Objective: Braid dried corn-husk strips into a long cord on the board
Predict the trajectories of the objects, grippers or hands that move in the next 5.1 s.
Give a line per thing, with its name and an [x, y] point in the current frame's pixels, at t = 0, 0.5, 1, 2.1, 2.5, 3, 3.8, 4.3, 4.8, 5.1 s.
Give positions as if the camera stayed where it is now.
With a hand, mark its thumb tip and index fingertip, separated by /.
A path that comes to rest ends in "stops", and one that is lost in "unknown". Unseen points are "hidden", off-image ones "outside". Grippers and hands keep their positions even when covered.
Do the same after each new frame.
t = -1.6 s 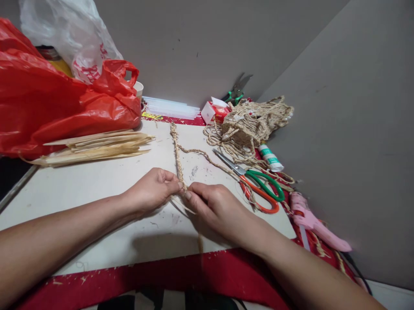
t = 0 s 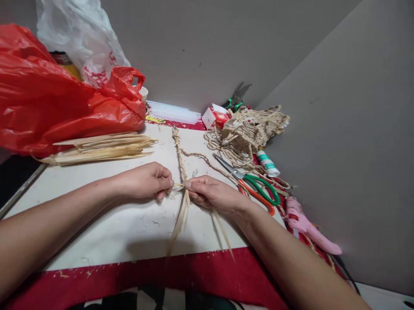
braided corn-husk cord: [181, 165] [180, 166] [178, 165] [179, 138] stops
wide dried corn husk leaf: hidden hidden hidden [173, 181] [171, 190] [175, 190] stops
left hand: [177, 186]/[167, 197] [119, 146]/[111, 157] [97, 155]/[97, 159] [182, 188]/[180, 182] [181, 190]/[178, 181] [180, 191]/[185, 182] [186, 191]/[184, 180] [189, 193]/[186, 182] [186, 193]/[185, 182] [188, 191]/[181, 181]
right hand: [185, 184]/[199, 198] [182, 186]/[197, 199] [180, 187]/[196, 202] [186, 184]/[189, 200] [186, 184]/[204, 197] [187, 185]/[205, 197] [187, 184]/[205, 197] [185, 186]/[202, 200] [190, 187]/[206, 196] [183, 196]/[198, 199]

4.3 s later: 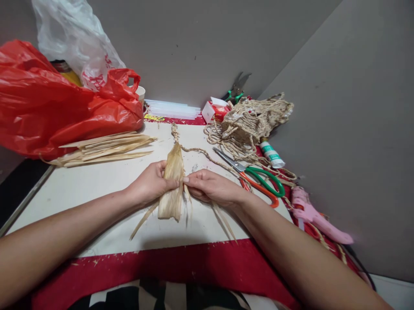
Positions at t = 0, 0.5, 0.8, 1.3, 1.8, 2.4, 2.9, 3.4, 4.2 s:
braided corn-husk cord: [175, 134] [174, 134] [175, 135] [175, 133] [179, 160] [177, 150] [180, 157] stops
wide dried corn husk leaf: [172, 183] [174, 184] [174, 185] [174, 186] [95, 105] [105, 129] stops
narrow corn-husk strip: hidden hidden hidden hidden [185, 198] [189, 194] [176, 153] [177, 182] [144, 199]
left hand: [186, 187]/[183, 176] [183, 187]/[183, 176] [185, 185]/[178, 176] [187, 190]/[184, 177] [102, 103]/[107, 84] [186, 200]/[195, 202] [174, 162]/[173, 168] [178, 180]/[171, 182] [175, 180]/[178, 168]
right hand: [182, 181]/[200, 193] [188, 181]/[203, 189] [181, 190]/[196, 193] [180, 193]/[192, 195] [182, 190]/[196, 194] [187, 188]/[198, 190] [186, 184]/[185, 193] [187, 184]/[187, 193] [186, 182]/[191, 194]

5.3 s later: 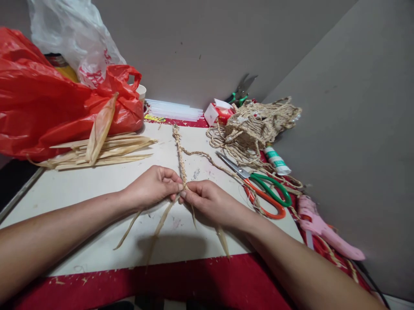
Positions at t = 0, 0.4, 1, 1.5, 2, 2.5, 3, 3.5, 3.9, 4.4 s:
narrow corn-husk strip: [131, 226] [130, 226] [137, 230] [136, 231] [137, 237] hidden hidden hidden hidden hidden
left hand: [184, 190]/[184, 190] [186, 188]/[183, 190] [186, 188]/[182, 188] [186, 187]/[181, 194] [181, 185]/[179, 197] [178, 185]/[180, 195] [182, 209]/[190, 195] [181, 189]/[182, 195] [180, 191]/[174, 202] [181, 191]/[175, 202]
right hand: [180, 192]/[184, 206] [180, 193]/[182, 206] [182, 192]/[181, 207] [180, 194]/[182, 206] [180, 187]/[180, 200] [183, 186]/[192, 199] [185, 187]/[187, 194] [180, 190]/[183, 199] [178, 195]/[186, 205] [186, 195]/[199, 207]

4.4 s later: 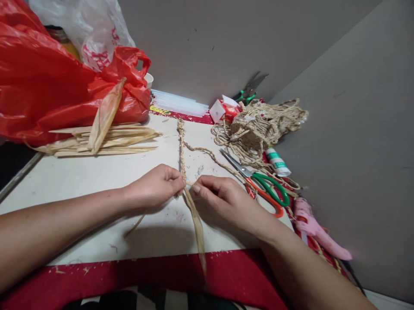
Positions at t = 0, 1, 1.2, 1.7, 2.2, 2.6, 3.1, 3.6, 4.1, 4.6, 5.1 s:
left hand: [187, 185]/[180, 196] [195, 189]/[184, 197] [191, 192]/[188, 202] [182, 196]/[175, 207] [182, 228]/[181, 234] [188, 189]/[187, 200] [184, 191]/[181, 203] [183, 193]/[180, 204] [190, 192]/[186, 203] [189, 195]/[188, 207] [181, 205]/[175, 214]
right hand: [193, 189]/[205, 202] [191, 185]/[187, 196] [186, 185]/[191, 205] [186, 185]/[191, 203] [186, 189]/[186, 201] [187, 189]/[187, 199] [187, 194]/[186, 206] [188, 204]/[192, 217] [199, 220]/[206, 232] [186, 190]/[196, 207] [186, 189]/[192, 208]

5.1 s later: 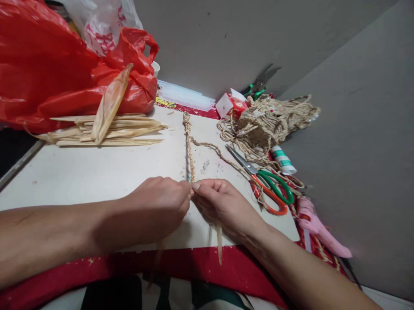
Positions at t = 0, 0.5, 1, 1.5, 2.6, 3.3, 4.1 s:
braided corn-husk cord: [191, 155] [192, 155] [190, 152] [189, 155] [204, 174] [198, 161] [190, 173]
left hand: [188, 198]/[180, 207] [187, 223]/[185, 230] [193, 184]/[194, 188] [192, 186]/[189, 196] [193, 185]/[184, 188] [190, 182]/[178, 187] [183, 185]/[180, 194]
right hand: [193, 183]/[199, 202] [193, 185]/[194, 199] [190, 187]/[189, 198] [187, 191]/[188, 202] outside/[191, 294] [169, 262]/[181, 258] [158, 281]/[167, 270]

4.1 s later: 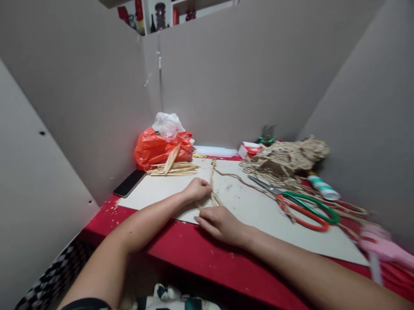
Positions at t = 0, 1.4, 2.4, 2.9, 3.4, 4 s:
braided corn-husk cord: [212, 177] [214, 176] [209, 167] [217, 164] [211, 164] [204, 160]
left hand: [213, 189]/[212, 194] [214, 188]/[212, 191] [208, 180]/[208, 185] [206, 177]/[202, 180] [216, 178]/[213, 185] [210, 168]/[206, 172]
right hand: [198, 219]/[204, 229] [213, 168]/[217, 177] [215, 147]/[216, 149] [251, 151]/[253, 150] [221, 163]/[227, 165] [215, 172]/[218, 170]

